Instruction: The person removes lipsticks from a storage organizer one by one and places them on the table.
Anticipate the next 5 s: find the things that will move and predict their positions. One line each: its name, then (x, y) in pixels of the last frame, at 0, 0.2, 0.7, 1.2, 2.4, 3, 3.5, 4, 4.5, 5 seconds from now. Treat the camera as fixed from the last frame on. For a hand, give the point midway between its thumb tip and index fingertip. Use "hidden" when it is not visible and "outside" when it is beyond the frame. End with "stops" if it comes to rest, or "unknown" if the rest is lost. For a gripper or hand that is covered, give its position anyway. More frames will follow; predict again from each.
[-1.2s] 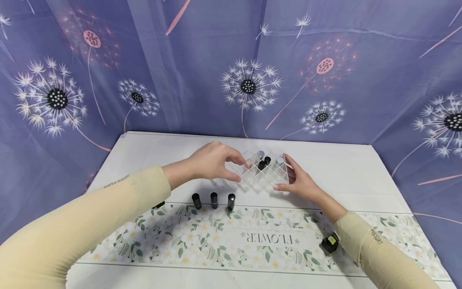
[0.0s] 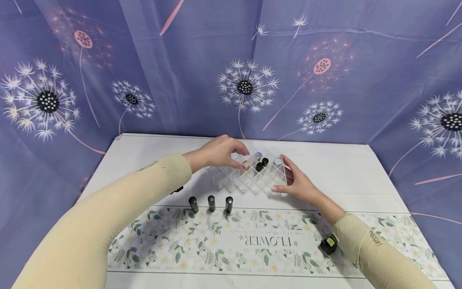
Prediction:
rose-gold lipstick: (245, 166) (245, 166) (246, 166) (246, 166) (246, 164) (246, 171) (246, 183) (245, 198) (247, 206) (247, 206)
left hand: (247, 162) (248, 163) (249, 166) (248, 168) (251, 161) (252, 164) (251, 178) (250, 194) (251, 203) (252, 202)

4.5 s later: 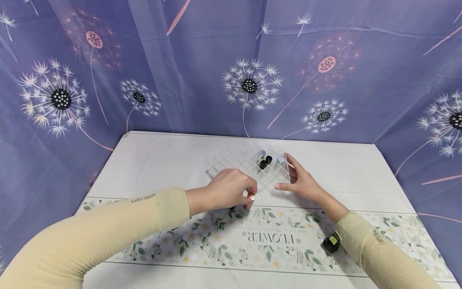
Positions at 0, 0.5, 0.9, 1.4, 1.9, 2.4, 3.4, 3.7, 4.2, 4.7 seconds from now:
left hand: (254, 200) (255, 199) (253, 200) (255, 200) (248, 181) (238, 162) (221, 151) (220, 156) (222, 160) (223, 161)

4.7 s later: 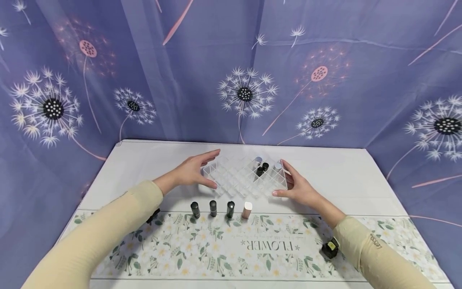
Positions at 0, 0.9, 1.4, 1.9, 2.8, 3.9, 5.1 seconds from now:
right hand: (280, 175) (280, 176) (281, 176) (283, 173) (276, 159) (259, 155) (258, 160)

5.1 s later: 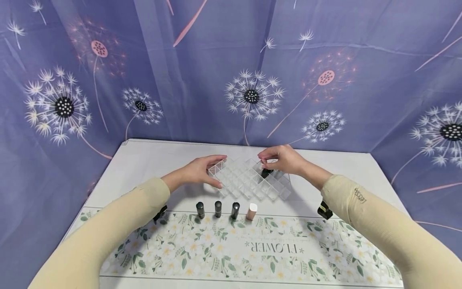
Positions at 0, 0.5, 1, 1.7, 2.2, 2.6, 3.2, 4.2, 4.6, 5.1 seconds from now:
pink lipstick with clear and silver cap: (263, 162) (263, 162) (263, 160) (265, 156) (269, 166) (271, 177) (269, 198) (266, 211) stops
right hand: (263, 161) (262, 161) (263, 157) (268, 147) (273, 157) (275, 169) (272, 193) (269, 208) stops

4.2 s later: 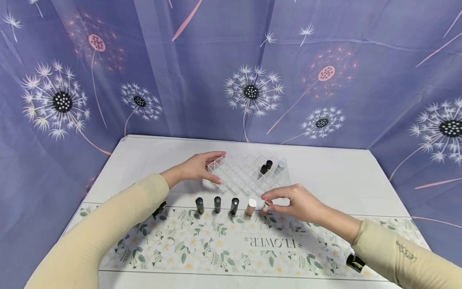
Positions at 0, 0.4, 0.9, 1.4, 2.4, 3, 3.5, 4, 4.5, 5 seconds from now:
right hand: (268, 204) (268, 205) (267, 204) (270, 191) (270, 162) (266, 160) (264, 163) stops

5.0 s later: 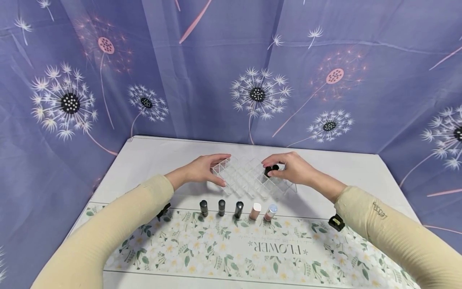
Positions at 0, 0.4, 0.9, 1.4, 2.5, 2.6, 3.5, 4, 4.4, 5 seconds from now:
black lipstick with gold band: (269, 171) (269, 170) (272, 167) (278, 170) (288, 197) (289, 201) (286, 214) stops
right hand: (268, 169) (269, 165) (274, 160) (282, 162) (293, 190) (294, 193) (291, 208) stops

